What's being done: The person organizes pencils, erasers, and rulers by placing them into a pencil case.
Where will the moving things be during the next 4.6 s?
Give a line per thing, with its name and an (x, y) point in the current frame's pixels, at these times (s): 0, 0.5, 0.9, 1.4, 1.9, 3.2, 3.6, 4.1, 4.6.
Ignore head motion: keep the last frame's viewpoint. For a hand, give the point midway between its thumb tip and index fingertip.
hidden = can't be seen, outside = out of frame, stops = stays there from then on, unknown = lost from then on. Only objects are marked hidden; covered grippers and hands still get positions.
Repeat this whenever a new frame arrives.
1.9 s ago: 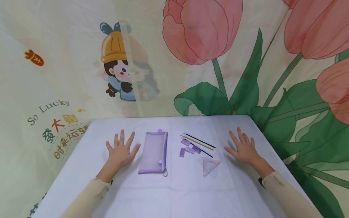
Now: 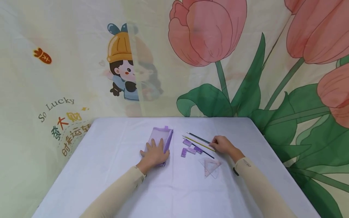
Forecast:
dark blue pencil: (200, 139) (203, 139) (205, 132) (195, 130) (183, 132) (161, 137) (159, 136) (154, 139) (151, 140)
left hand: (164, 145) (158, 146) (159, 146) (157, 144) (156, 144) (156, 141) (156, 141) (155, 141) (156, 145)
right hand: (210, 146) (211, 145) (211, 141) (198, 140) (184, 142) (160, 145) (158, 146) (156, 147) (164, 141)

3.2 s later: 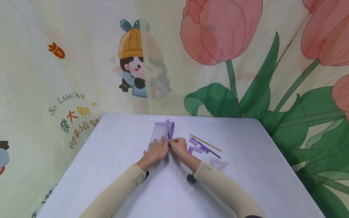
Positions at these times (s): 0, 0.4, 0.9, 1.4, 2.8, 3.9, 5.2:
dark blue pencil: (168, 134) (166, 134) (161, 136) stops
yellow pencil: (206, 143) (206, 143) (206, 143) (206, 143) (206, 143) (205, 141) (211, 134)
left hand: (163, 139) (163, 139) (162, 139) (163, 142) (165, 145) stops
right hand: (167, 143) (165, 143) (163, 145) (171, 139) (216, 138) (215, 148) (216, 144)

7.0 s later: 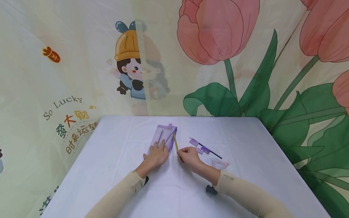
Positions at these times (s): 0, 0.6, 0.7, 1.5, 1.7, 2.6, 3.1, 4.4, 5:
yellow pencil: (176, 144) (170, 141) (169, 141) (163, 138) stops
right hand: (177, 154) (168, 151) (167, 151) (164, 149) (164, 150) (175, 146) (199, 143) (218, 153) (217, 155)

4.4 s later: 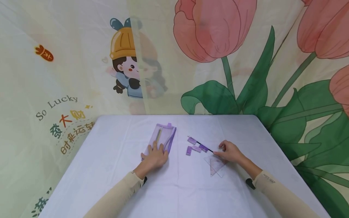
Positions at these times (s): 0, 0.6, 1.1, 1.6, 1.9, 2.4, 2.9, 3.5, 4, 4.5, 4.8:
black pencil: (203, 146) (203, 145) (208, 141) (208, 135) (199, 133) (181, 141) (174, 144) (166, 140) (161, 139) (158, 140) (157, 140)
right hand: (216, 152) (215, 153) (215, 151) (211, 145) (201, 144) (185, 152) (178, 154) (168, 150) (162, 149) (161, 150) (165, 150)

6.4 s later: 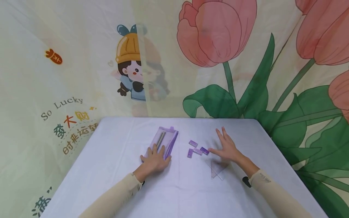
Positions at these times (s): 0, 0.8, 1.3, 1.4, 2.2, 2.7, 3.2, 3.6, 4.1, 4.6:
dark purple eraser: (204, 151) (204, 151) (205, 150) (205, 150) (202, 146) (184, 147) (168, 149) (167, 151) hidden hidden
right hand: (212, 139) (209, 141) (204, 149) (203, 151) (200, 147) (183, 150) (167, 152) (164, 154) (163, 157) (170, 152)

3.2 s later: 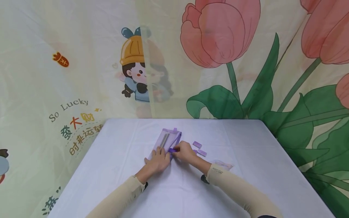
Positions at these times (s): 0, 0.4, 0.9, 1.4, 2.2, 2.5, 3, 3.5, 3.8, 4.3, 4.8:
right hand: (171, 153) (168, 155) (167, 158) (173, 153) (209, 143) (215, 141) (218, 138) (209, 135) (203, 137) (197, 145) (197, 146)

